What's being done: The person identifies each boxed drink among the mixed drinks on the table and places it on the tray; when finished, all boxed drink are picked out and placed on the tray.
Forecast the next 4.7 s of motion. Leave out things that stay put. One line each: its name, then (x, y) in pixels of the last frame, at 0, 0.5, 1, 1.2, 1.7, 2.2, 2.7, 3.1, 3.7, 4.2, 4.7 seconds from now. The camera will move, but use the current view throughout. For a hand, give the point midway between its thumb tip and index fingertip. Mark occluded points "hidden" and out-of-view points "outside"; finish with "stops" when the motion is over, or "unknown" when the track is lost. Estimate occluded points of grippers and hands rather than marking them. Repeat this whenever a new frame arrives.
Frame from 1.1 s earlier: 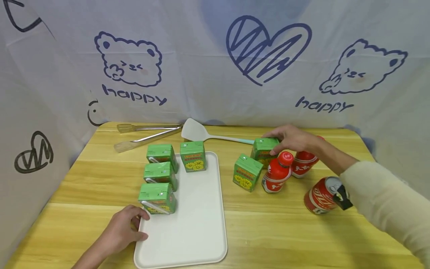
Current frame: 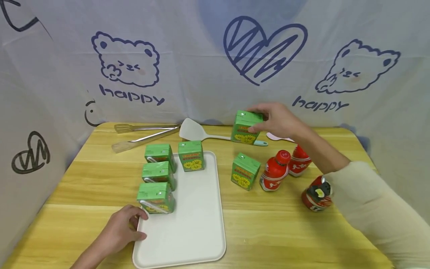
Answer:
green drink carton: (247, 128) (226, 134) (205, 157) (197, 166) (192, 175) stops
right hand: (244, 122) (223, 129) (202, 150) (195, 159) (189, 166) (189, 165) (204, 157) (223, 156) (232, 154) stops

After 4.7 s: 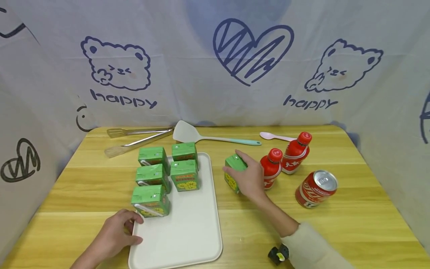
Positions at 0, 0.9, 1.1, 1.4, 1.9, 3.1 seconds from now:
green drink carton: (235, 173) (233, 171) (232, 171) (228, 171) (214, 181) (183, 196)
right hand: (227, 156) (228, 157) (226, 158) (221, 160) (205, 173) (173, 192)

